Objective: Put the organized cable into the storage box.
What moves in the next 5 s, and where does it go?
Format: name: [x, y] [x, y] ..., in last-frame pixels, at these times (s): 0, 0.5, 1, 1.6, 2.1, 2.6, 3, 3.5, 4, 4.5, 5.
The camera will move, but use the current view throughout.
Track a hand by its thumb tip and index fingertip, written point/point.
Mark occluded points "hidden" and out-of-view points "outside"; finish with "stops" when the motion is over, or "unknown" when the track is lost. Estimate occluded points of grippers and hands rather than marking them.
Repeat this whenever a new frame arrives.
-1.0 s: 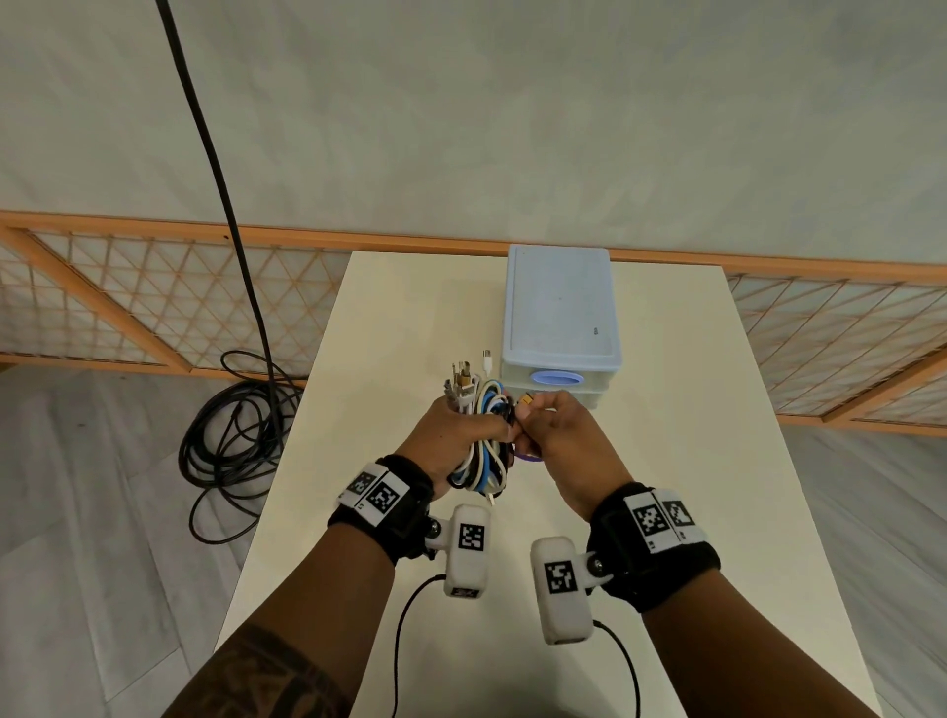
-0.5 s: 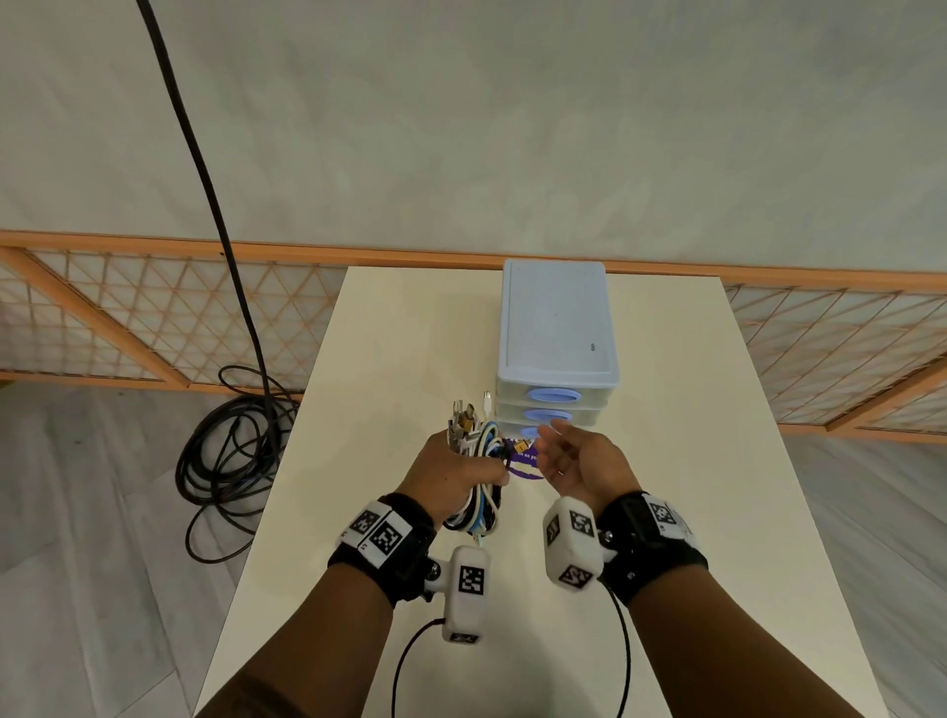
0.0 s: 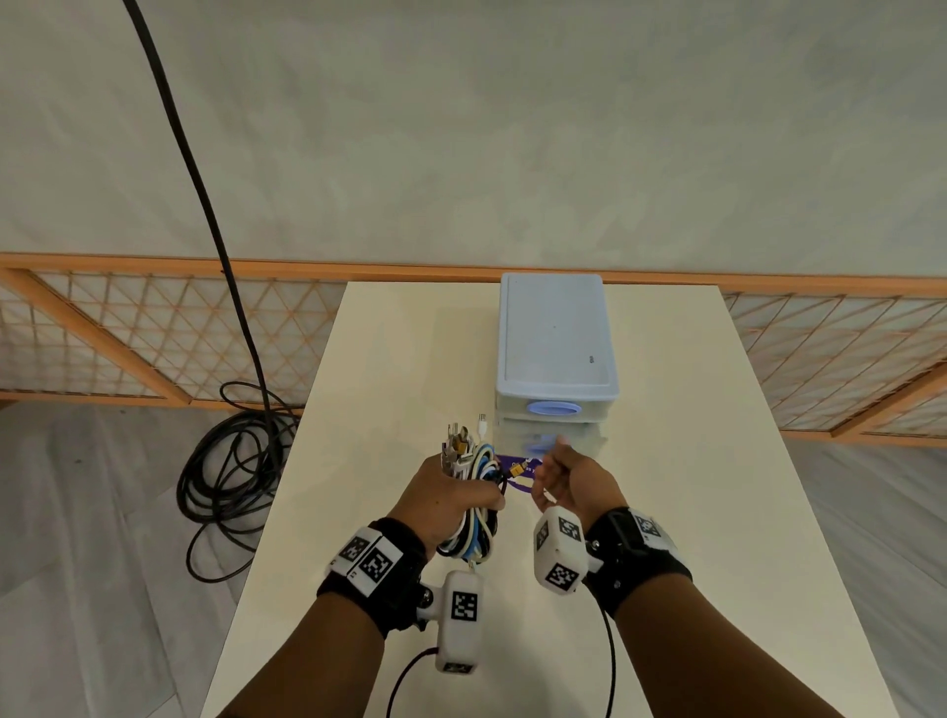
bundle of coiled multicolored cables: [473, 494] [515, 474] [555, 466] [570, 478] [565, 471] [536, 459] [541, 455] [539, 459] [541, 452] [545, 441] [540, 444]
clear plastic drawer with blue handle: [547, 438] [563, 477] [549, 450] stops
left hand: [502, 502]/[494, 502] [544, 471]/[536, 472] [589, 471]/[581, 479] [589, 453]/[562, 457] [549, 442]/[529, 447] [574, 482]/[493, 418] [554, 464]/[504, 443] [541, 425]/[488, 408] [548, 430]/[495, 397] [531, 419]/[488, 416] [510, 419]/[504, 407]
right hand: [557, 440]/[547, 462] [559, 524]/[555, 536] [596, 412]/[615, 430] [542, 432]/[548, 459] [530, 437]/[546, 470] [533, 420]/[551, 467] [546, 410]/[562, 459] [535, 431]/[571, 417] [539, 427]/[589, 404] [549, 410]/[589, 393] [545, 409]/[572, 400]

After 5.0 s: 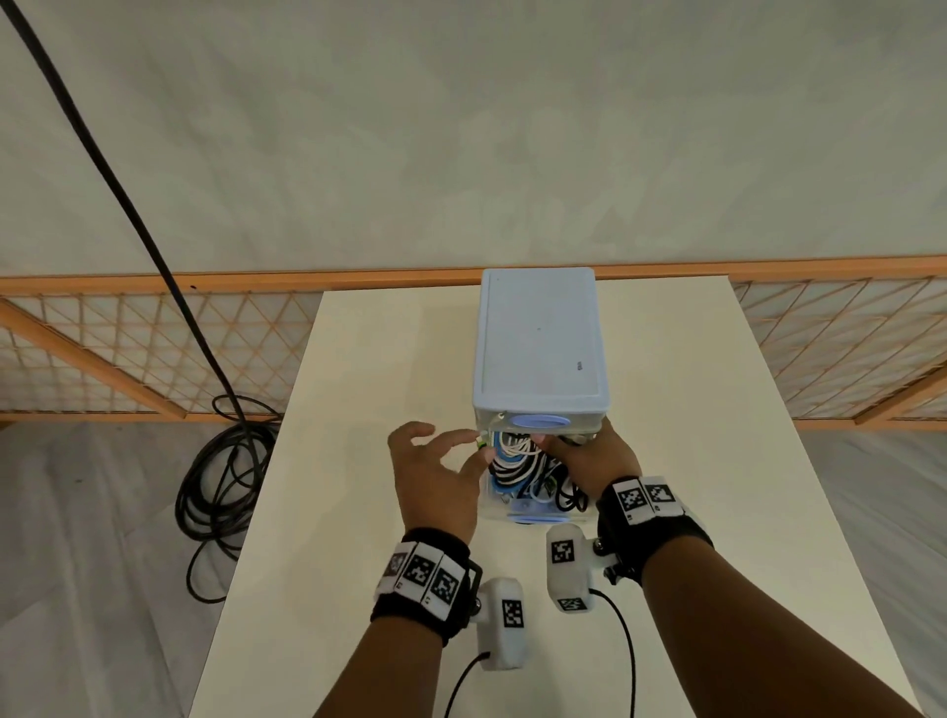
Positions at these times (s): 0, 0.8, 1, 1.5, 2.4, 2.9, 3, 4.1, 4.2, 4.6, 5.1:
bundle of coiled multicolored cables: [530, 471] [529, 470] [529, 471] [540, 476] [536, 475] [536, 472] [535, 471] [545, 457] [544, 456] [543, 449] hidden
clear plastic drawer with blue handle: [536, 484] [536, 484] [536, 484] [536, 484] [536, 484] [536, 484] [536, 484] [543, 476] [542, 475] [542, 461] [544, 438]
left hand: [491, 452]/[482, 440] [495, 455]/[463, 424] [495, 452]/[496, 427] [511, 452]/[517, 443] [517, 431]/[473, 398] [520, 431]/[482, 405] [521, 430]/[484, 407] [522, 422]/[487, 405] [525, 425]/[489, 406] [538, 423]/[488, 400] [532, 453]/[490, 405]
right hand: [533, 433]/[565, 417] [533, 432]/[560, 419] [533, 432]/[561, 420] [537, 435]/[563, 422] [532, 435]/[563, 421] [563, 446]/[565, 413] [565, 438]/[571, 403] [549, 480]/[575, 393] [546, 468]/[583, 396] [545, 427]/[593, 401] [559, 448]/[593, 406]

